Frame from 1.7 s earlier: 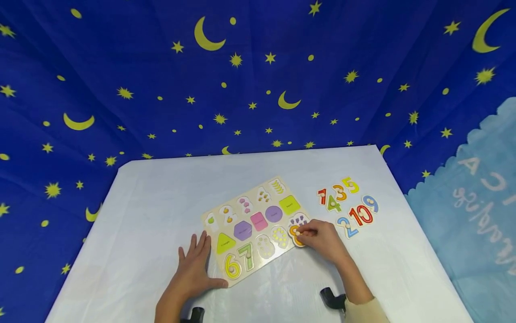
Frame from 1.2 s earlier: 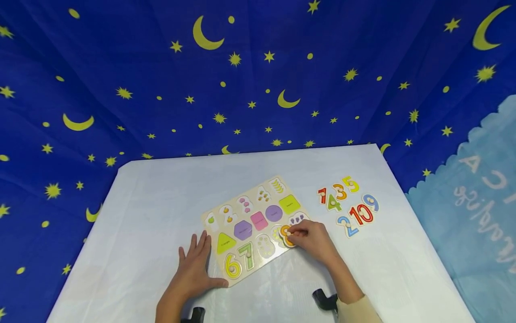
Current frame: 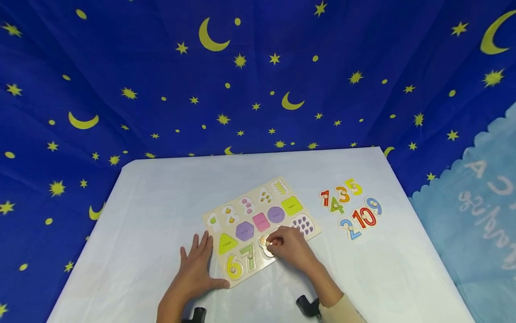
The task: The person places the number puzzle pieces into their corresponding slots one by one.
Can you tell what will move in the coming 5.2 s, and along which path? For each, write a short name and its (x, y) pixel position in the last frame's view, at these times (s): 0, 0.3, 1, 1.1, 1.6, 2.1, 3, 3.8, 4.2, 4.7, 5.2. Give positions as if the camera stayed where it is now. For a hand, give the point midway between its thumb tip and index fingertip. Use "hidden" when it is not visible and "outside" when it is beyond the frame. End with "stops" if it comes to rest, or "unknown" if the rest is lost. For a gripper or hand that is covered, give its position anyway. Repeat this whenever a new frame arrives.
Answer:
right hand: (266, 246) (264, 247) (264, 248) (266, 246) (288, 238) (312, 234) (347, 224) (377, 215) (383, 210) (380, 207) (375, 206)

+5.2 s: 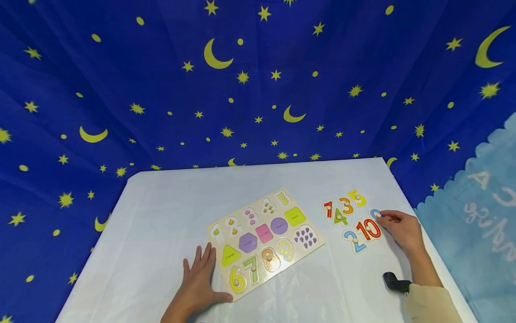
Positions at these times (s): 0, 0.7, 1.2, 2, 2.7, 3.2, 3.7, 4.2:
blue number 9 puzzle piece: (377, 216) (378, 216) (379, 216) (375, 217) (359, 221) (350, 221) (342, 223) (331, 228)
right hand: (379, 216) (380, 216) (380, 217) (377, 217) (360, 220) (352, 221) (343, 224) (331, 228)

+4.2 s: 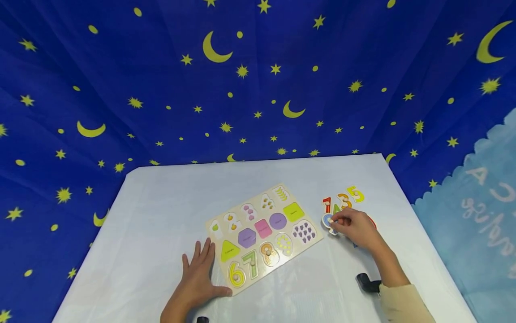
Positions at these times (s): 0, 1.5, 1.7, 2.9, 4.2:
blue number 9 puzzle piece: (330, 223) (297, 235) (292, 239) (284, 242) (284, 241)
right hand: (330, 224) (296, 237) (292, 240) (282, 242) (282, 242)

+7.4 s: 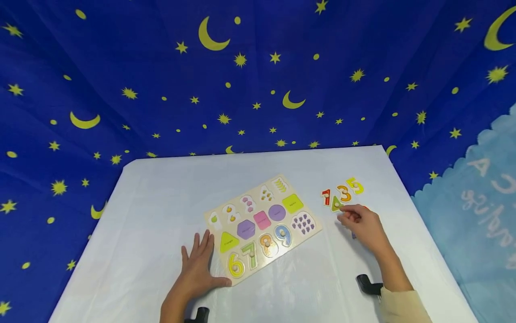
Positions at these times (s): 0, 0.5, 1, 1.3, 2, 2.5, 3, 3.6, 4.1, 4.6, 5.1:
red number 10 puzzle piece: (363, 215) (363, 215) (363, 215) (363, 215) (364, 217) (363, 217) (363, 216) (359, 216) (353, 217) (346, 218) (338, 219)
right hand: (338, 215) (346, 215) (361, 214) (367, 215) (366, 217) (365, 216) (365, 216) (362, 216) (356, 217) (349, 219) (340, 220)

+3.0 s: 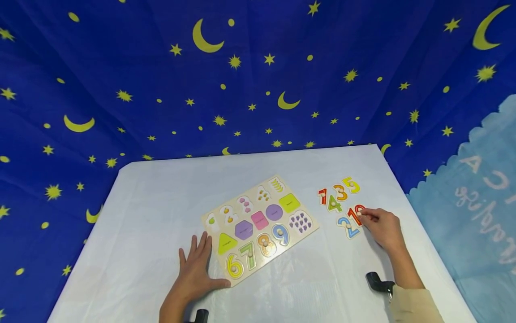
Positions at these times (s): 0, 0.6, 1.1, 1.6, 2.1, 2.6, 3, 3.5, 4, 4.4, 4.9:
red number 10 puzzle piece: (359, 214) (355, 215) (349, 215) (342, 216) (334, 217) (325, 217) (315, 217) (305, 219) (301, 220) stops
right hand: (361, 214) (358, 215) (352, 215) (345, 217) (336, 218) (326, 219) (316, 219) (306, 221) (300, 223) stops

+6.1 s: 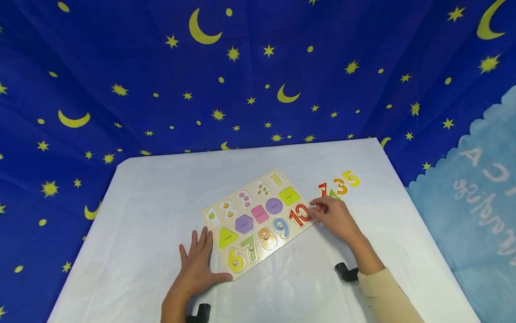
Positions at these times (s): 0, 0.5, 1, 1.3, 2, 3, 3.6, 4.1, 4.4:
right hand: (308, 209) (319, 203) (332, 197) (339, 194) (348, 186) (353, 179) stops

